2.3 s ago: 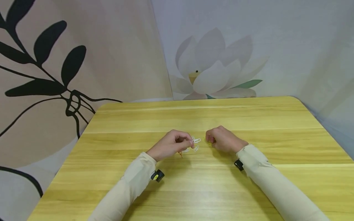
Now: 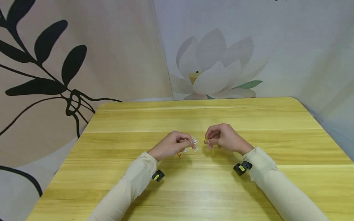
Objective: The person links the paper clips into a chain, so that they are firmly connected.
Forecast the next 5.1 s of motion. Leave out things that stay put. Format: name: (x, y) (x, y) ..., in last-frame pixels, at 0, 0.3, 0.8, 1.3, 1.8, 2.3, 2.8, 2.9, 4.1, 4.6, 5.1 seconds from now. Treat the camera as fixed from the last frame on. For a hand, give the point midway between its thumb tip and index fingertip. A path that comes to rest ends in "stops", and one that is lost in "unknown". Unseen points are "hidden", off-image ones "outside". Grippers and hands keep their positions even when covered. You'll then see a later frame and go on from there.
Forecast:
yellow paper clip: (206, 141) (203, 142) (200, 142) (197, 141) (195, 142) stops
right hand: (203, 142) (201, 142) (196, 141) (194, 141) (193, 143) (193, 143) (195, 145) stops

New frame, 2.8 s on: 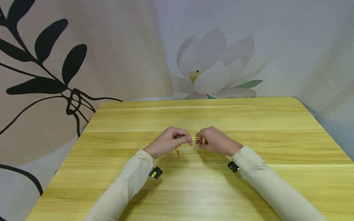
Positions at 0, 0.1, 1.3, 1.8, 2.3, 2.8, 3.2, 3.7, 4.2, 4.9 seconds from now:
white paper clip: (197, 148) (197, 148) (197, 148) (197, 148) (197, 148) (197, 148) (196, 149) (195, 145) (199, 140) (198, 134)
right hand: (195, 145) (195, 144) (194, 146) (193, 147) (193, 146) (196, 147) (196, 147) (191, 142) (192, 138) (194, 133)

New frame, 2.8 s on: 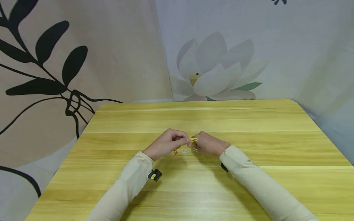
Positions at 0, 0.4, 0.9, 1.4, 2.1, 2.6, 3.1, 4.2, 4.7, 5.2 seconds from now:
white paper clip: (195, 150) (196, 150) (195, 146) (199, 141) (198, 135) (196, 137) (194, 139) (192, 134) stops
right hand: (196, 148) (196, 148) (190, 143) (192, 139) (194, 134) (192, 136) (191, 137) (190, 137) (183, 148) (181, 151)

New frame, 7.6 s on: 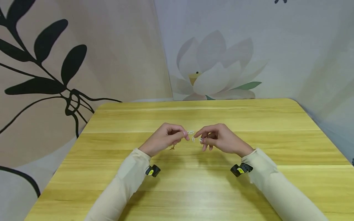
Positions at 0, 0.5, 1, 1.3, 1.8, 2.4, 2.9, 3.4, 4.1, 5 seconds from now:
chain of colored paper clips: (173, 146) (176, 147) (177, 149) (176, 152) (179, 152) (183, 152) (185, 152) (184, 150) (182, 152) (182, 149)
white paper clip: (201, 141) (205, 138) (204, 135) (202, 134) (200, 134) stops
right hand: (195, 139) (199, 138) (198, 136) (197, 134) (196, 133) (194, 134) (194, 136) (197, 136) (204, 128) (210, 139)

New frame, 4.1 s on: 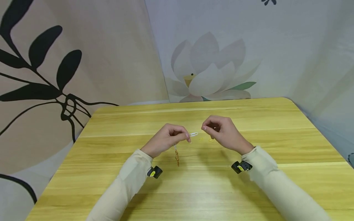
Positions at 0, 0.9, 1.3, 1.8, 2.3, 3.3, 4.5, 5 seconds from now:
yellow paper clip: (212, 139) (212, 139) (211, 139) (210, 139) (208, 138) (205, 133) (199, 132) (197, 132)
right hand: (199, 129) (206, 140) (209, 140) (209, 139) (208, 138) (202, 134) (196, 131) (195, 132)

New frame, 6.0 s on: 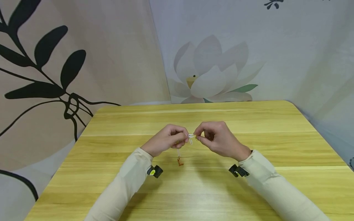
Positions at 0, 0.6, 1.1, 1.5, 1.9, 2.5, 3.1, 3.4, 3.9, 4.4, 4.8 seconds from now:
yellow paper clip: (195, 136) (192, 135) (192, 133) (192, 132) (192, 132) (192, 133) (191, 132) stops
yellow paper clip: (202, 141) (202, 141) (202, 141) (202, 141) (202, 141) (202, 141) (201, 140) (201, 138) (205, 128) (202, 132) (200, 134)
right hand: (193, 137) (190, 134) (194, 133) (196, 136) (199, 139) (201, 141) (201, 140) (199, 137) (199, 130) (195, 135) (195, 130)

